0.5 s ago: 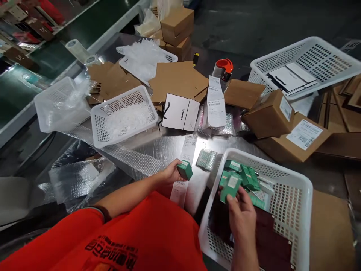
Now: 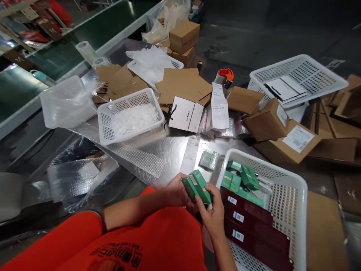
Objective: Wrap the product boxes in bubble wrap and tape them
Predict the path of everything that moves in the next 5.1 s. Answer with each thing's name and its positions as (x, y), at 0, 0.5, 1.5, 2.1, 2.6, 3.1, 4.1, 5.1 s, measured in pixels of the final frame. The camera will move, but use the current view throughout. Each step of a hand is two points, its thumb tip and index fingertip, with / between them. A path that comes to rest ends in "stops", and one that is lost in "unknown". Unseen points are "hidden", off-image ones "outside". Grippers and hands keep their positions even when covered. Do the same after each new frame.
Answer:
green product box: (191, 188) (199, 205) (199, 198) (196, 194) (197, 192) (196, 190) (199, 204) (186, 208)
green product box: (201, 187) (212, 199) (208, 192) (204, 188) (205, 186) (204, 185) (208, 197) (195, 200)
right hand: (199, 194)/(203, 187) (210, 203)/(215, 196) (207, 192)/(210, 191) (203, 187)/(205, 189) (204, 185)/(207, 187) (203, 184)/(206, 186) (219, 201)/(217, 192) (268, 201)/(275, 198)

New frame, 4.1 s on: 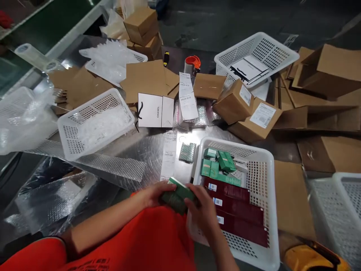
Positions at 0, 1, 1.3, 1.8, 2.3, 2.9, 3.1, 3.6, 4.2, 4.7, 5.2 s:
green product box: (174, 200) (161, 207) (158, 212) (144, 212) (140, 211) (137, 213) (137, 212) (139, 214) (147, 205) (148, 210) (143, 214)
green product box: (182, 190) (170, 197) (166, 201) (153, 200) (150, 200) (147, 201) (146, 201) (144, 203) (153, 194) (158, 201) (148, 205)
small bottle with dark cap: hidden (246, 183) (198, 197) (172, 210) (165, 214) (157, 224) (159, 217) (152, 201) (163, 192) (166, 195) (160, 200)
left hand: (176, 187)/(179, 190) (164, 195)/(168, 195) (160, 199)/(164, 198) (147, 199)/(156, 198) (144, 198)/(149, 196) (142, 199)/(147, 198) (141, 199)/(146, 198) (142, 205)/(146, 204) (150, 199)/(156, 192) (153, 199)/(153, 198) (147, 203)/(150, 201)
right hand: (192, 192)/(191, 183) (234, 181)/(243, 176) (194, 203)/(207, 176) (154, 230)/(186, 184) (142, 221)/(173, 188) (139, 233)/(172, 195) (144, 226)/(173, 190) (149, 203)/(151, 191) (155, 199)/(161, 185) (158, 205)/(166, 186) (157, 204)/(163, 195)

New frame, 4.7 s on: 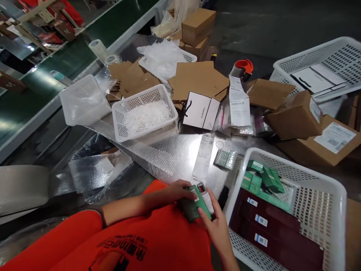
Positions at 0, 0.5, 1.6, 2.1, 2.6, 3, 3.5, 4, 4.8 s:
green product box: (190, 207) (184, 209) (167, 161) (184, 173) (173, 165) (165, 159) (169, 160) stops
green product box: (199, 202) (189, 203) (172, 161) (190, 173) (177, 165) (169, 160) (174, 161) stops
small bottle with dark cap: (206, 198) (201, 201) (176, 164) (195, 179) (182, 168) (173, 162) (180, 164) (173, 161) (178, 163)
long bubble wrap strip: (148, 154) (148, 154) (129, 146) (135, 150) (136, 148) (134, 147) stops
left hand: (197, 198)/(193, 198) (189, 201)/(189, 199) (156, 154)/(159, 152) (164, 173)/(170, 161) (156, 173)/(162, 159) (156, 171)/(162, 159) (165, 169)/(171, 151) (165, 168)/(173, 153) (159, 166)/(169, 150)
right hand: (200, 206)/(204, 189) (200, 205)/(201, 197) (169, 164)/(178, 163) (187, 175)/(196, 177) unknown

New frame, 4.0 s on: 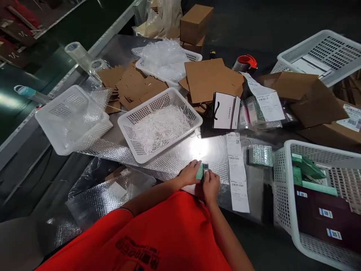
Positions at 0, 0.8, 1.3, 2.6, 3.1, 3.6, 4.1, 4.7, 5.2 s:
left hand: (199, 181)/(201, 162) (191, 181)/(195, 160) (196, 182)/(197, 161) (186, 178)/(191, 177) (193, 171)/(194, 169) (201, 172)/(195, 160) (203, 173)/(198, 162) (204, 171)/(199, 162) (205, 171)/(197, 160)
right hand: (208, 171)/(206, 170) (207, 176)/(210, 170) (206, 173)/(209, 172) (194, 171)/(210, 166) (207, 173)/(206, 172) (205, 173)/(205, 171) (204, 173)/(204, 170) (203, 172)/(203, 169) (207, 173)/(206, 170)

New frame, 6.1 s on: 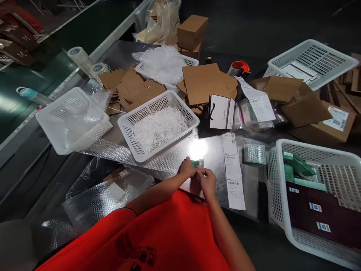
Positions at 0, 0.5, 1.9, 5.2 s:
green product box: (193, 163) (194, 166) (191, 167) (197, 171)
green product box: (196, 163) (197, 165) (195, 166) (202, 170)
left hand: (197, 169)/(190, 162) (194, 163)/(193, 167) (189, 168)/(189, 169) (192, 169)/(192, 171)
right hand: (197, 168)/(198, 172) (197, 169)/(198, 174) (192, 168)/(199, 166) (194, 173)/(206, 168)

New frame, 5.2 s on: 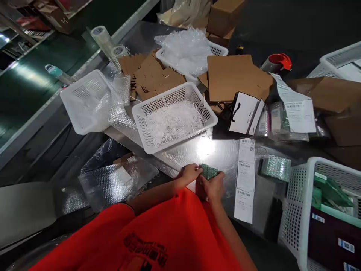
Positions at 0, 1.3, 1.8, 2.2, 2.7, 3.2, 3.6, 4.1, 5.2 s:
green product box: (205, 172) (189, 167) (207, 171) (206, 171) (196, 167) (195, 166) (206, 170) (209, 171) (207, 175)
green product box: (210, 172) (193, 166) (211, 171) (210, 171) (200, 166) (198, 166) (210, 171) (213, 171) (212, 176)
long bubble wrap strip: (165, 157) (136, 146) (148, 151) (151, 154) (146, 151) (139, 144) (147, 160) (152, 160) (151, 163)
left hand: (200, 169)/(199, 172) (174, 168)/(174, 167) (187, 173)/(190, 169) (180, 171)/(179, 165) (175, 166)/(176, 163) (177, 168)/(180, 165) (185, 175)/(186, 171) (183, 172)/(183, 168) (192, 175)/(197, 173)
right hand: (202, 175)/(216, 171) (185, 170)/(198, 168) (204, 174)/(224, 172) (205, 175)/(223, 172) (193, 170)/(210, 165) (190, 170)/(207, 165) (203, 173)/(221, 170) (205, 174)/(225, 170) (273, 224)/(275, 220)

